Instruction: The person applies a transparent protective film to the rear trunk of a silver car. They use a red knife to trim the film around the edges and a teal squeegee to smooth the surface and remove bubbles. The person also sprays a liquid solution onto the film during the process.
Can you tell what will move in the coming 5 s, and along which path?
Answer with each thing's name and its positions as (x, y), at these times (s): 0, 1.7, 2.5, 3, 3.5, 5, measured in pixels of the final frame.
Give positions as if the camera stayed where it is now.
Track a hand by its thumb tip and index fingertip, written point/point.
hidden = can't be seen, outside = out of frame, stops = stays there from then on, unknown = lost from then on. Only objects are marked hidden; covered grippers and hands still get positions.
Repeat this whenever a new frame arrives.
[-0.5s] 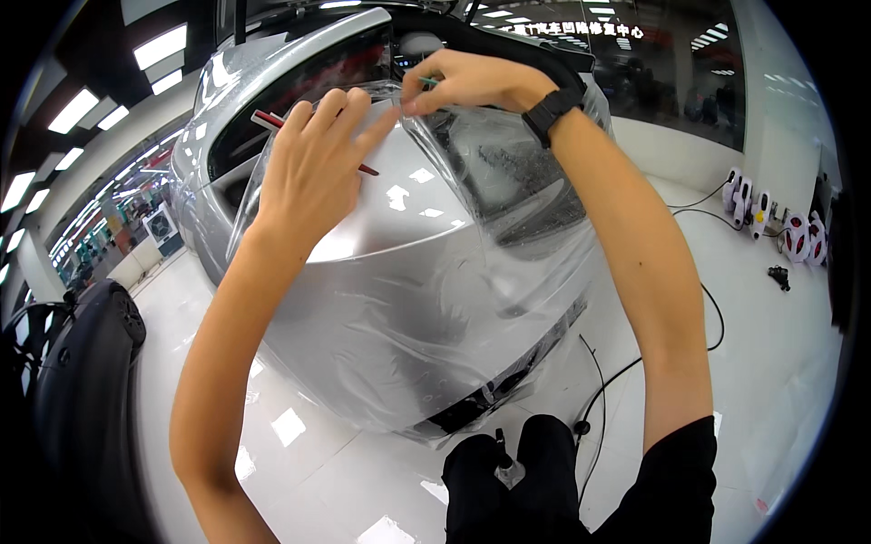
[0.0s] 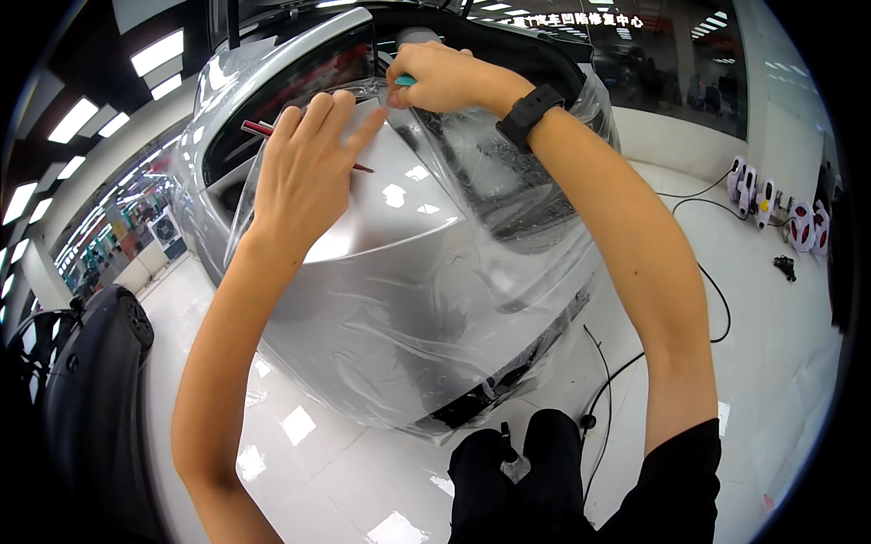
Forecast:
red knife: (306, 147) (257, 153) (262, 146) (264, 147) (271, 151) (226, 159)
teal squeegee: (407, 82) (362, 167) (343, 200) (334, 178) (314, 170) (273, 163)
left hand: (333, 156)/(384, 105) (279, 140)/(270, 147) (278, 142)/(272, 143) (276, 146)/(272, 141) (276, 151)/(274, 143) (232, 161)/(230, 153)
right hand: (394, 104)/(400, 95) (377, 159)/(358, 149) (360, 189)/(340, 177) (352, 178)/(333, 166) (338, 166)/(331, 163) (301, 157)/(291, 153)

